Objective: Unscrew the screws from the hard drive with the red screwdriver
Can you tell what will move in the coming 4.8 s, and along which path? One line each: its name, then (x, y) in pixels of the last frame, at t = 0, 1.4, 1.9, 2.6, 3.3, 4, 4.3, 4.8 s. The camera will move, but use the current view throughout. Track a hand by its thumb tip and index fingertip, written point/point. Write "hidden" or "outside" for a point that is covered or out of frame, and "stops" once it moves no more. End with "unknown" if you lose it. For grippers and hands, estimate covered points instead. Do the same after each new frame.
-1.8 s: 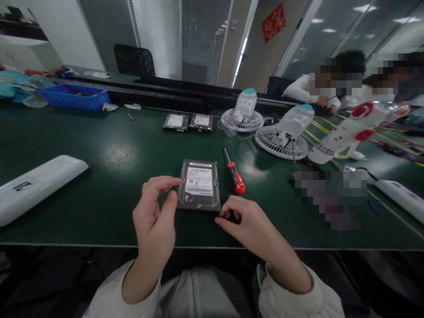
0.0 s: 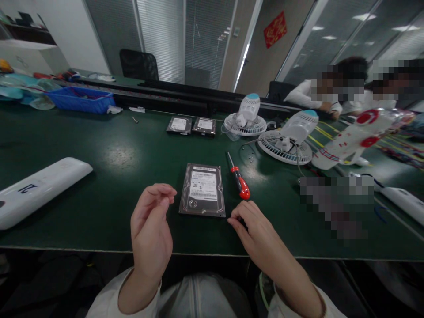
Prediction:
red and black screwdriver: (238, 177) (238, 177) (238, 177) (241, 174) (337, 148) (289, 154) (308, 147) (290, 163)
left hand: (168, 196)/(171, 193) (172, 196)/(173, 195) (196, 208)/(203, 203) (220, 215)/(221, 216) stops
right hand: (231, 217)/(233, 225) (223, 208)/(229, 217) (227, 205)/(233, 216) (240, 181)/(245, 176) (351, 131)/(378, 97) (276, 144)/(301, 118) (299, 133)/(343, 89) (283, 147)/(321, 109)

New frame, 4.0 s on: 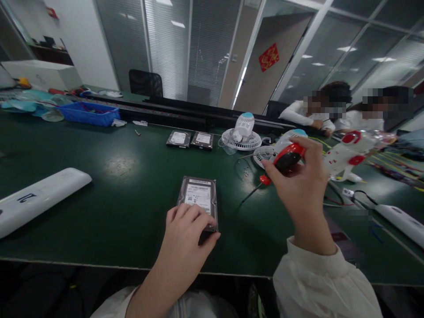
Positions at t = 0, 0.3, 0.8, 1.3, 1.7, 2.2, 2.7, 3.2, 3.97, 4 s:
red and black screwdriver: (275, 171) (285, 169) (268, 182) (263, 183) (261, 183) (255, 180) (247, 180) (248, 181) (241, 179) (239, 180)
right hand: (264, 161)/(285, 139) (277, 155)/(308, 122) (264, 167)/(291, 137) (259, 171)/(285, 145) (256, 174)/(289, 139) (249, 173)/(277, 134) (247, 177)/(270, 132) (249, 171)/(268, 134) (244, 162)/(257, 131) (237, 163)/(253, 133)

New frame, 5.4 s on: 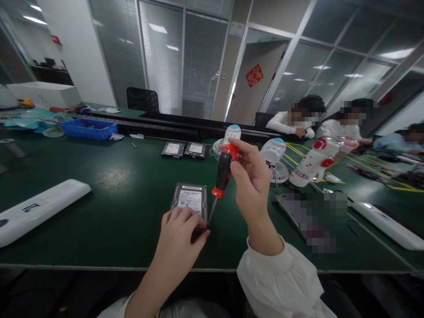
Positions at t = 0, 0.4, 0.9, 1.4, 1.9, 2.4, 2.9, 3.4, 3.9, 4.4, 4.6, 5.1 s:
red and black screwdriver: (221, 180) (221, 180) (224, 182) (224, 181) (224, 182) (225, 182) (225, 183) (229, 185) (224, 182) stops
left hand: (201, 228)/(202, 230) (202, 228)/(203, 230) (201, 228)/(202, 229) (200, 228)/(201, 221) stops
right hand: (230, 161)/(227, 139) (230, 162)/(228, 140) (221, 163)/(230, 146) (226, 162)/(230, 143) (237, 161)/(230, 138) (228, 162)/(231, 144) (221, 164)/(228, 143) (226, 162)/(239, 150) (230, 164)/(233, 139) (236, 164)/(232, 139) (222, 165)/(230, 142) (224, 165)/(234, 143)

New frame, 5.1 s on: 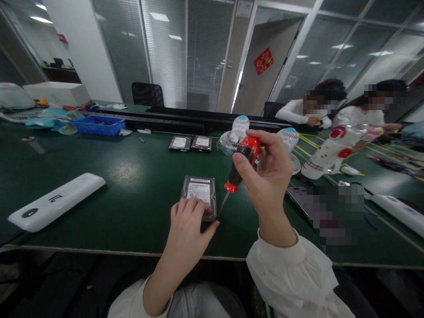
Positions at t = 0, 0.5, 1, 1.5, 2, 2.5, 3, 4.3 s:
right hand: (234, 155)/(246, 132) (236, 153)/(245, 129) (246, 154)/(245, 128) (253, 151)/(248, 127) (253, 151)/(250, 128) (249, 150)/(247, 133) (240, 155)/(247, 134) (237, 152)/(244, 134)

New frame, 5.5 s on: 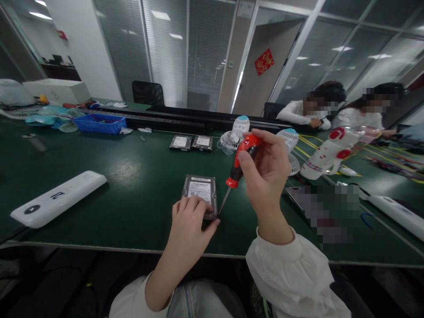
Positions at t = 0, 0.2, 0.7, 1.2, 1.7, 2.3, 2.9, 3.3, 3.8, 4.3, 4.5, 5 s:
right hand: (239, 154)/(251, 132) (240, 154)/(250, 133) (248, 155)/(253, 129) (246, 155)/(252, 128) (241, 157)/(252, 131) (235, 157)/(250, 131) (234, 156)/(253, 136) (237, 157)/(250, 134) (240, 156)/(254, 136) (235, 156)/(254, 136) (246, 154)/(256, 134) (250, 155)/(253, 132)

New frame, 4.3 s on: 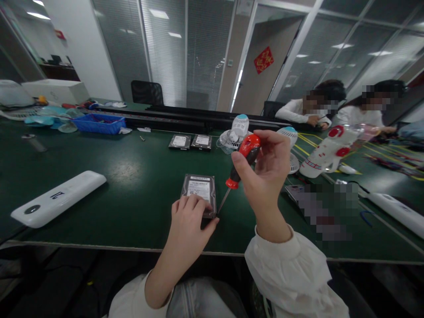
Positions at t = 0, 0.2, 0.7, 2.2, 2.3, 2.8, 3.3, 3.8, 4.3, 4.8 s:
right hand: (233, 155)/(252, 134) (244, 153)/(254, 132) (248, 153)/(251, 130) (255, 154)/(253, 128) (249, 154)/(252, 130) (249, 154)/(259, 130) (251, 153)/(252, 137) (250, 153)/(251, 134) (255, 153)/(256, 136) (256, 153)/(255, 136)

